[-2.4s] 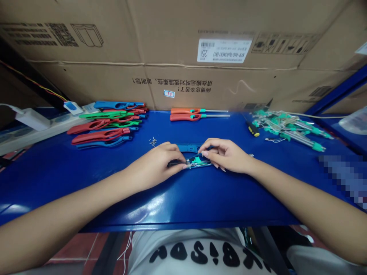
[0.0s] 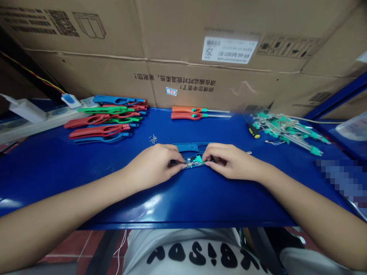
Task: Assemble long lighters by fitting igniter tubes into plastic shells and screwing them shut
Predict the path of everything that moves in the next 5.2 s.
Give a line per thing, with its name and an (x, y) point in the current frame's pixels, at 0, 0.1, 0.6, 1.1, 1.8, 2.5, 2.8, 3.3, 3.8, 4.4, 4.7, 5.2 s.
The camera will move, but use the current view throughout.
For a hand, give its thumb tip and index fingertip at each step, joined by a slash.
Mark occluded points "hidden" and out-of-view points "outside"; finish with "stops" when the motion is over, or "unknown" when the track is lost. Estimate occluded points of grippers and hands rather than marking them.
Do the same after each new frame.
long lighter body with green igniter and metal tube: (198, 162) (198, 161) (201, 160) (202, 160) (202, 160) (203, 161) (203, 161) (202, 160) (202, 160) (198, 158) (199, 156) (201, 153)
blue plastic shell half: (192, 147) (192, 147) (192, 147) (192, 147) (192, 147) (198, 144) (198, 152) (195, 160) (195, 159) (194, 156) (195, 156) (196, 152)
left hand: (183, 165)/(187, 165) (183, 166)/(186, 164) (190, 171)/(201, 166) (189, 169)/(201, 165) (190, 169)/(201, 166) (183, 153)/(193, 144) (185, 161)/(190, 149) (184, 167)/(187, 161) (185, 167)/(186, 161) (183, 163)/(185, 156) (186, 161)/(184, 154) (187, 160)/(186, 151)
right hand: (207, 164)/(205, 164) (208, 162)/(204, 163) (210, 160)/(206, 161) (211, 160)/(208, 163) (213, 162)/(210, 162) (212, 142)/(214, 142) (208, 151)/(205, 143) (204, 166)/(197, 153) (205, 164)/(197, 154) (205, 161)/(197, 153) (207, 160)/(200, 156) (207, 157)/(206, 153)

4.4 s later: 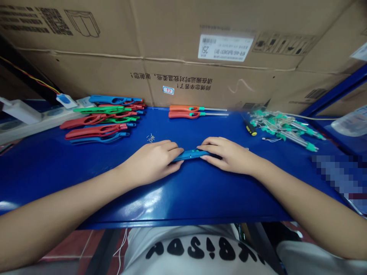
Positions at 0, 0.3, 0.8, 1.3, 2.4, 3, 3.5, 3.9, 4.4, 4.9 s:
long lighter body with green igniter and metal tube: (196, 156) (196, 154) (198, 151) (201, 155) (201, 149) (197, 145) (200, 154) (200, 156) (207, 159) (210, 163)
blue plastic shell half: (191, 154) (192, 154) (193, 150) (192, 153) (194, 149) (184, 146) (190, 154) (191, 157) (195, 160) (197, 163)
left hand: (181, 162)/(183, 154) (184, 160)/(182, 153) (185, 158)/(184, 150) (189, 164)/(190, 147) (187, 158)/(187, 148) (183, 152)/(182, 145) (188, 159)/(186, 161) (188, 163)/(189, 159) (186, 166)/(188, 150) (180, 170)/(183, 161)
right hand: (203, 159)/(195, 151) (204, 158)/(198, 154) (205, 155)/(203, 151) (206, 152)/(206, 151) (211, 150)/(208, 150) (218, 147)/(218, 136) (206, 155)/(203, 154) (206, 158)/(202, 158) (215, 159)/(219, 152) (246, 124)/(250, 119)

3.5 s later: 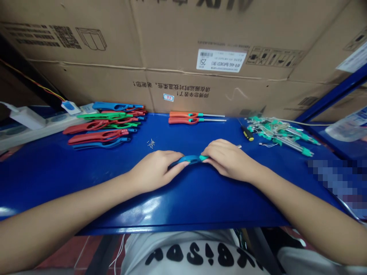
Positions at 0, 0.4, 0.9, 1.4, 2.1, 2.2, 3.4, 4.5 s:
long lighter body with green igniter and metal tube: (198, 159) (198, 161) (206, 164) (208, 167) (205, 173) (204, 172) (204, 172) (208, 163)
blue plastic shell half: (189, 159) (190, 162) (194, 165) (196, 168) (196, 172) (196, 172) (196, 172) (198, 163)
black and yellow screwdriver: (247, 134) (247, 134) (247, 134) (246, 129) (170, 138) (169, 137) (169, 138) (211, 132)
left hand: (187, 164)/(185, 165) (187, 168)/(188, 164) (185, 171)/(187, 155) (179, 174)/(182, 165) (185, 182)/(186, 171) (185, 182)/(186, 171) (185, 182)/(186, 172) (192, 174)/(192, 158)
right hand: (205, 160)/(202, 159) (204, 163)/(201, 163) (213, 163)/(217, 157) (243, 130)/(247, 125) (180, 135)/(175, 136) (179, 135)/(175, 136) (181, 135)/(176, 136) (221, 119)/(216, 126)

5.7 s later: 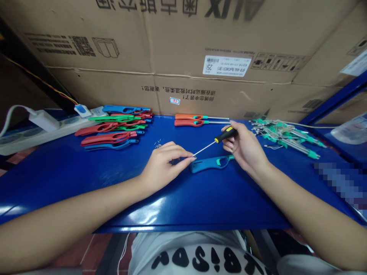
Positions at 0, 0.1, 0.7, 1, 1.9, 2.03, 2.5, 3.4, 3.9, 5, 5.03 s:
long lighter body with green igniter and metal tube: (218, 162) (218, 162) (207, 165) (215, 163) (211, 165) (210, 166) (212, 164) (215, 164) (214, 164) (217, 164) (217, 164)
black and yellow screwdriver: (222, 137) (222, 136) (206, 140) (216, 134) (208, 138) (212, 140) (208, 140) (210, 141) (207, 141) stops
left hand: (194, 160)/(195, 159) (196, 162)/(196, 161) (203, 177)/(200, 177) (203, 181)/(204, 160) (197, 175)/(201, 165) (197, 175)/(200, 167) (197, 175)/(200, 169) stops
right hand: (229, 119)/(224, 130) (231, 116)/(225, 128) (197, 154)/(191, 121) (204, 143)/(208, 115) (199, 156)/(199, 119) (198, 157)/(200, 122) (203, 143)/(200, 120) (203, 142)/(201, 126) (205, 143)/(197, 122) (212, 139)/(196, 120) (212, 139)/(196, 120)

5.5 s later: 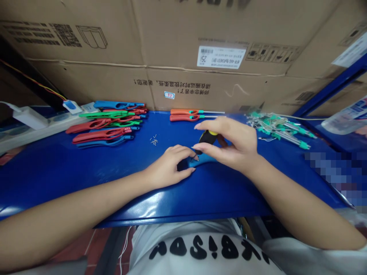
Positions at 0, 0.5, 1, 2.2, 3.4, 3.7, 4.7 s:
right hand: (198, 145)/(189, 129) (210, 133)/(192, 119) (201, 138)/(195, 127) (207, 132)/(193, 120) (204, 135)/(193, 123) (205, 136)/(190, 128) (208, 135)/(186, 122)

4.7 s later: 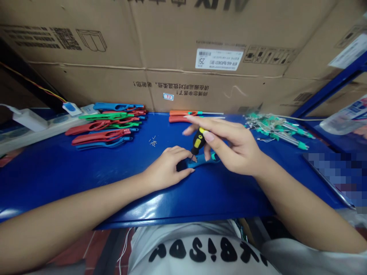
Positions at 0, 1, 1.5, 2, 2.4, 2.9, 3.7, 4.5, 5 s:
long lighter body with green igniter and metal tube: (212, 157) (211, 159) (211, 159) (211, 158) (209, 159) (209, 159) (211, 159) (217, 163) (210, 145)
blue plastic shell half: (202, 159) (203, 160) (202, 159) (202, 160) (202, 161) (202, 160) (202, 160) (203, 163) (199, 144)
black and yellow screwdriver: (198, 141) (200, 142) (196, 144) (198, 141) (195, 141) (195, 141) (197, 145) (230, 110) (252, 122)
left hand: (194, 170)/(196, 162) (194, 170)/(196, 163) (194, 170)/(196, 163) (194, 170)/(196, 163) (194, 170)/(197, 163) (194, 169)/(197, 163) (194, 170)/(197, 163) (187, 169)/(196, 157) (190, 145)/(192, 143)
right hand: (205, 137)/(183, 124) (199, 144)/(188, 135) (202, 142)/(185, 135) (207, 136)/(185, 129) (205, 139)/(182, 127) (201, 139)/(183, 131) (197, 143)/(190, 139) (230, 110)/(227, 98) (245, 122)/(241, 120)

